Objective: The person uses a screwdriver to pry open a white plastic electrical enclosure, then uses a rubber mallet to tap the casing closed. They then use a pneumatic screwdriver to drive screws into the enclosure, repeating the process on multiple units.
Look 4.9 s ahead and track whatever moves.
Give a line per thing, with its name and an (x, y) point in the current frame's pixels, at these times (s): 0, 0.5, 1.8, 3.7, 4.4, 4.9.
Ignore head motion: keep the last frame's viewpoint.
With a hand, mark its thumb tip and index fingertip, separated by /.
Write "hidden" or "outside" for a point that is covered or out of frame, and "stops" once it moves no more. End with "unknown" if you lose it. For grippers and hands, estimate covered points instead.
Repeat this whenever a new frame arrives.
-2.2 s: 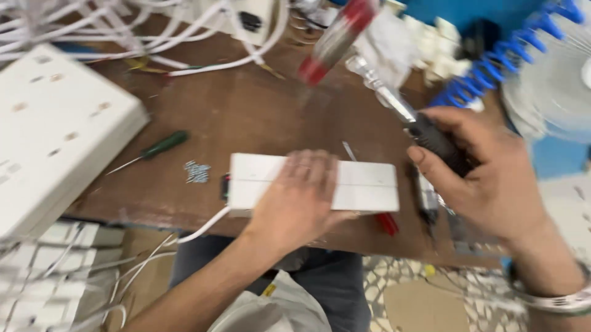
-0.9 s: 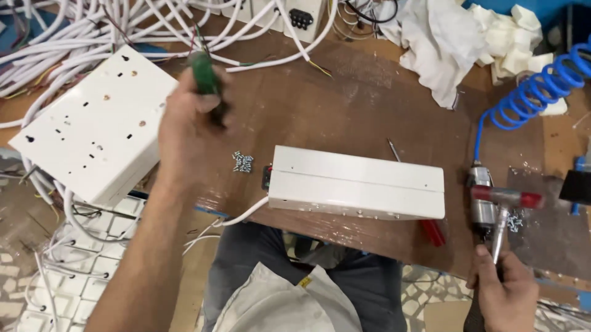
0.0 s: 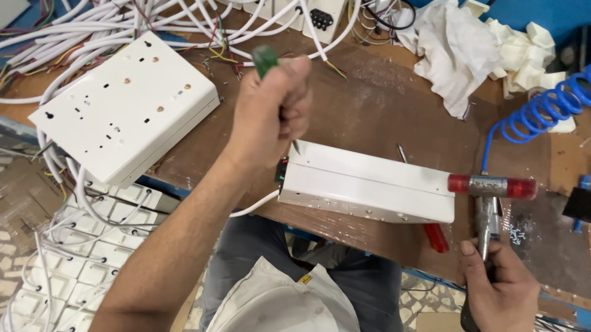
red-tipped mallet: (486, 235) (478, 235) (469, 232) outside outside outside
green-handled screwdriver: (277, 97) (294, 119) (310, 110) (379, 105) (496, 161) (508, 186)
left hand: (300, 73)/(280, 101) (330, 127)/(300, 143) (341, 84)/(315, 129) (422, 110)/(381, 147) (526, 178)/(493, 191) (543, 203)/(502, 210)
right hand: (466, 250)/(468, 251) (460, 250)/(462, 251) (449, 246)/(455, 249) outside outside outside

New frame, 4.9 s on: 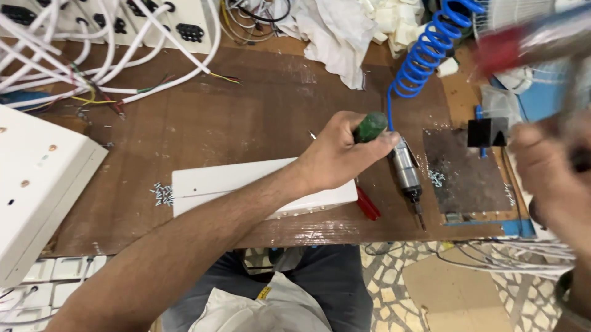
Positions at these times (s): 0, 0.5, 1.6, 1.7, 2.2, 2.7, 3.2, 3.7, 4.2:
white electrical enclosure: (264, 188) (264, 188) (264, 188) (264, 188) (264, 188) (268, 188) (258, 198) (251, 188) (260, 190)
red-tipped mallet: (568, 101) (467, 124) outside outside (366, 165) (359, 161) stops
green-handled screwdriver: (365, 134) (362, 136) (367, 151) (364, 147) (337, 87) (177, 102) (168, 134) stops
left hand: (392, 139)/(366, 156) (389, 147)/(364, 161) (384, 158)/(356, 171) (387, 151)/(357, 167) (372, 87)/(344, 110) (193, 105)/(175, 99) (309, 221)/(276, 164) (294, 208)/(269, 161) (128, 192)/(134, 191)
right hand: (516, 135)/(532, 150) (497, 141)/(513, 148) (563, 120)/(560, 124) (553, 109)/(559, 148) (366, 170)/(365, 157) (367, 177)/(332, 155) (353, 181)/(325, 163) (356, 178)/(332, 150) (361, 167)/(337, 149)

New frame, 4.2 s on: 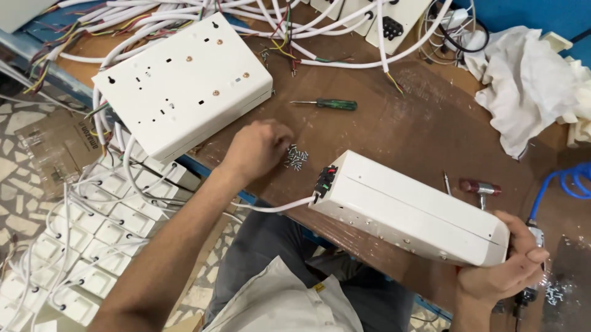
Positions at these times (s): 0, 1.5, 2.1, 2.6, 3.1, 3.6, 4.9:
white electrical enclosure: (411, 210) (424, 217) (424, 217) (424, 217) (424, 217) (424, 217) (403, 217)
pneumatic screwdriver: (536, 254) (539, 261) outside outside outside outside outside
small silver screw: hidden hidden (467, 310) (458, 304) (477, 313) (545, 266) (561, 237)
left hand: (282, 141)/(287, 142) (361, 220)/(362, 209) (456, 311)/(465, 305) (448, 304)/(458, 296) (465, 317)/(474, 314) (529, 263)/(562, 227) (500, 272)/(525, 201)
right hand: (539, 253)/(497, 213) (522, 264)/(551, 269) outside outside outside outside outside

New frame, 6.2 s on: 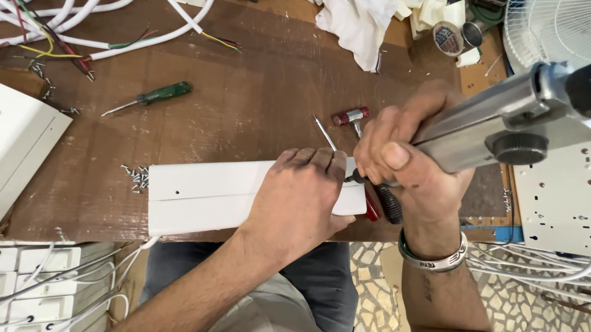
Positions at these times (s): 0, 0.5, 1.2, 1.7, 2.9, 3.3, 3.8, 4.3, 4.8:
white electrical enclosure: (256, 196) (258, 191) (223, 214) stops
pneumatic screwdriver: (471, 134) (460, 132) (375, 139) (374, 156) (358, 254) (343, 238) (329, 247) (310, 269) (313, 254)
left hand: (347, 211)/(330, 171) (351, 206)/(331, 169) (99, 168)/(105, 156) (118, 164)/(118, 167) (215, 258)/(219, 242) (213, 256)/(218, 239) (215, 263)/(213, 257) (209, 257)/(213, 242) (214, 258)/(194, 233)
right hand: (387, 151)/(409, 135) (386, 140)/(400, 120) (378, 111)/(365, 106) (371, 135)/(359, 121) (397, 225)/(372, 178) (379, 212)/(356, 168) (375, 237)/(351, 162) (365, 271)/(348, 182) (362, 263)/(347, 174)

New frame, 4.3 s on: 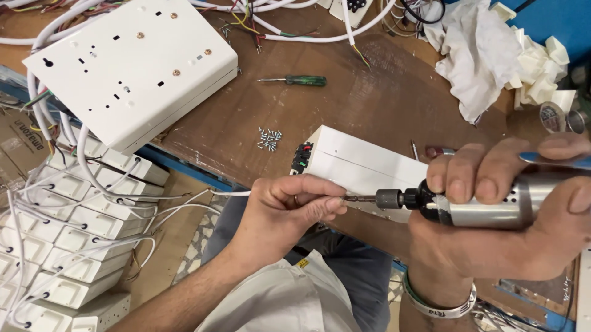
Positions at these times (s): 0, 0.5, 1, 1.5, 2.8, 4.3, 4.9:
white electrical enclosure: (371, 172) (371, 172) (381, 168) (387, 167) (393, 172) (393, 180) (379, 189)
pneumatic screwdriver: (499, 201) (497, 196) (470, 93) (456, 68) (437, 53) (448, 63) (481, 207)
small silver screw: (344, 198) (342, 197) (338, 141) (340, 135) hidden (357, 159) (357, 159)
left hand: (333, 206)/(340, 195) (338, 206)/(339, 180) (335, 149)/(333, 108) (363, 184)/(345, 113) (373, 178)/(352, 129) (358, 175)/(346, 124) (331, 179)/(328, 139)
right hand: (582, 189)/(556, 149) (570, 191)/(544, 150) (444, 72)/(458, 41) (397, 70)/(400, 37) (356, 87)/(374, 61) (395, 67)/(411, 34) (467, 220)/(493, 211)

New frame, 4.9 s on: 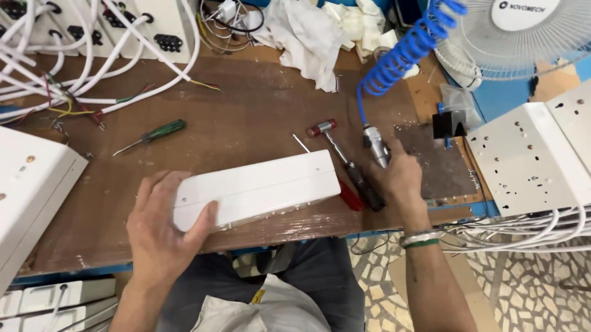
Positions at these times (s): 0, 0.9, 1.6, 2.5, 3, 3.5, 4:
white electrical enclosure: (257, 191) (268, 234) (281, 190) (276, 198) (275, 194) (274, 196) (277, 190)
red-tipped mallet: (345, 161) (345, 161) (345, 161) (347, 159) (417, 245) (363, 254) (338, 282)
pneumatic screwdriver: (378, 149) (382, 161) stops
left hand: (213, 206)/(187, 175) (171, 269)/(205, 258) (237, 246)/(192, 192) (319, 210)/(282, 156) (319, 205)/(279, 158) (319, 204)/(278, 157) (207, 203)/(214, 184)
right hand: (373, 166)/(388, 147) (329, 211)/(332, 205) (311, 216)/(325, 169) (357, 180)/(359, 158) (375, 236)/(369, 247) (339, 247)/(341, 248) (317, 282)/(316, 268)

